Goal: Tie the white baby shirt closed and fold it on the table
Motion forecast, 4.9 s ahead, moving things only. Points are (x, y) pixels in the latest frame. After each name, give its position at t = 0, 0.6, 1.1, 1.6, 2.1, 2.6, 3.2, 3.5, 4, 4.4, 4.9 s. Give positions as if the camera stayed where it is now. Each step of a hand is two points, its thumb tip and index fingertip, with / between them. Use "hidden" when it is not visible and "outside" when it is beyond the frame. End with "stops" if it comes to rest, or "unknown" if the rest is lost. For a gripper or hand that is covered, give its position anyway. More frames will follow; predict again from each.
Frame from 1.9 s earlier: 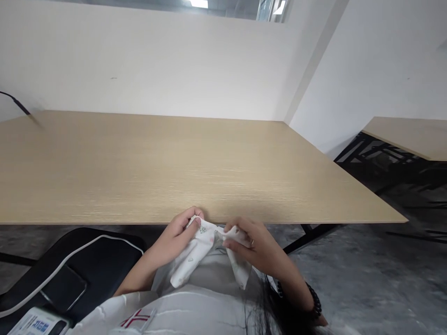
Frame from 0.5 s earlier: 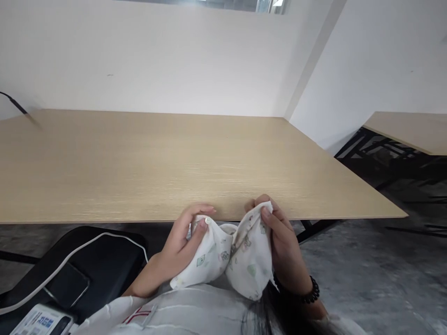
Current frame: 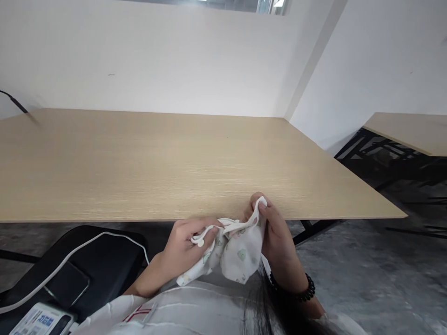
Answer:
white patterned baby shirt: (227, 248) (215, 250) (231, 266) (233, 266) (227, 262) (222, 245) (238, 226) (249, 214) (257, 204) (235, 181) (219, 175)
left hand: (218, 230)/(222, 232) (218, 221)/(217, 230) (227, 269)/(234, 273) (215, 258)/(236, 251) (206, 250)/(208, 249) (196, 199)/(191, 205) (173, 179)/(162, 186) (206, 221)/(209, 210) (217, 190)/(208, 197) (188, 136)/(174, 142) (195, 154)/(189, 156)
right hand: (256, 202)/(256, 212) (224, 242)/(223, 244) (253, 323)/(238, 292) (251, 257)/(241, 243) (250, 247)/(243, 237) (262, 227)/(263, 228) (295, 174)/(307, 185) (260, 154)/(272, 162) (306, 153)/(316, 161) (282, 116)/(288, 125) (227, 149)/(238, 153)

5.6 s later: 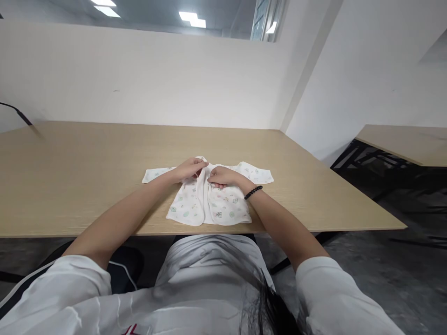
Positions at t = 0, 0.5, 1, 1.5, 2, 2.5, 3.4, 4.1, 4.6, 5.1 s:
left hand: (209, 165)/(201, 173) (206, 175)/(203, 177) (209, 173)/(208, 177) (212, 175)/(209, 178) (211, 177)/(209, 179) (210, 176)/(207, 180) (210, 175)/(208, 180) (214, 186)/(210, 187) (213, 186)/(209, 188) (211, 185)/(206, 188)
right hand: (211, 185)/(216, 186) (209, 178)/(216, 179) (216, 173)/(218, 176) (216, 174)/(221, 174) (215, 176)/(215, 176) (215, 177)/(217, 178) (214, 186)/(221, 182) (218, 184)/(226, 182) (218, 183)/(220, 184) (216, 185)/(218, 185)

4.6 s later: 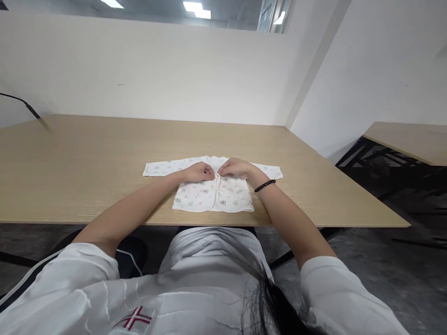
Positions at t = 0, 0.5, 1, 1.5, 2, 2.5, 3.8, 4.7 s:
left hand: (215, 180)/(212, 182) (213, 179)/(208, 182) (214, 181)/(209, 181) (211, 178)/(212, 178) (212, 180)/(209, 178) (214, 191)/(209, 189) (212, 192)/(206, 189) (167, 170)/(162, 166)
right hand: (220, 178)/(223, 179) (219, 179)/(221, 179) (219, 179)/(218, 179) (218, 178)/(224, 176) (214, 183)/(224, 180) (220, 193)/(223, 191) (219, 192)/(219, 191) (267, 170)/(270, 170)

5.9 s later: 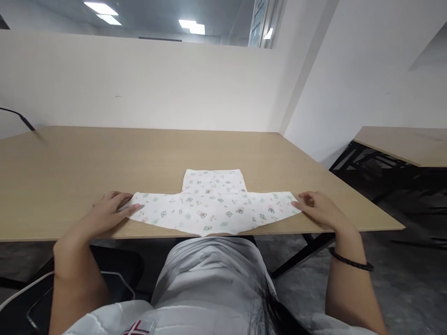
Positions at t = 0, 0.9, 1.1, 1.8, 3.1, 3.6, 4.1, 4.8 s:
white patterned baby shirt: (214, 203) (215, 202) (215, 198) (213, 200) (213, 205) (216, 213) (215, 197) (214, 196)
left hand: (139, 206)/(135, 202) (188, 190)/(178, 172) (216, 245)/(224, 203) (183, 228)/(191, 223) (179, 239)/(192, 217) (179, 216)/(185, 216) (185, 199)/(187, 198) (215, 209)/(204, 187)

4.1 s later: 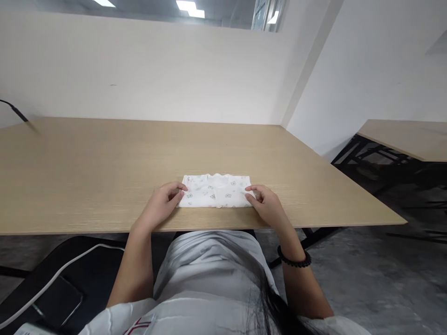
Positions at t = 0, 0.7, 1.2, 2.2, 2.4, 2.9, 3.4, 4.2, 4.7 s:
white patterned baby shirt: (216, 192) (214, 190) (215, 191) (214, 190) (214, 191) (213, 191) (213, 191) (223, 301) (223, 307)
left hand: (185, 194)/(187, 192) (216, 203)/(204, 181) (186, 193)/(174, 185) (176, 190)/(175, 198) (176, 191)/(174, 198) (220, 211)/(210, 183) (200, 227)/(187, 196) outside/(179, 312) (220, 294)/(228, 296)
right hand: (247, 194)/(246, 191) (222, 194)/(227, 175) (245, 191)/(250, 182) (249, 193)/(251, 199) (250, 193)/(252, 200) (225, 193)/(229, 175) (239, 224)/(238, 195) (301, 318)/(270, 312) (230, 291)/(229, 300)

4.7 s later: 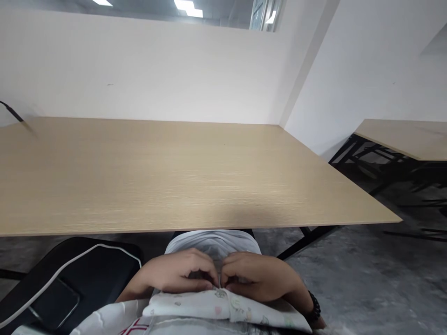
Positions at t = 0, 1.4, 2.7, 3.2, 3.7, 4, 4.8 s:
white patterned baby shirt: (220, 305) (213, 272) (210, 266) (216, 258) (227, 260) (227, 260) (230, 276)
left hand: (217, 293)/(225, 295) (208, 232)/(201, 241) (215, 238)/(214, 241) (202, 227)/(200, 235) (218, 257)/(218, 253) (221, 256)/(220, 252) (229, 288)/(229, 277)
right hand: (227, 290)/(226, 298) (235, 255)/(228, 245) (222, 248)/(214, 247) (250, 220)/(249, 223) (239, 215)/(238, 220) (238, 216)/(237, 221) (244, 268)/(242, 266)

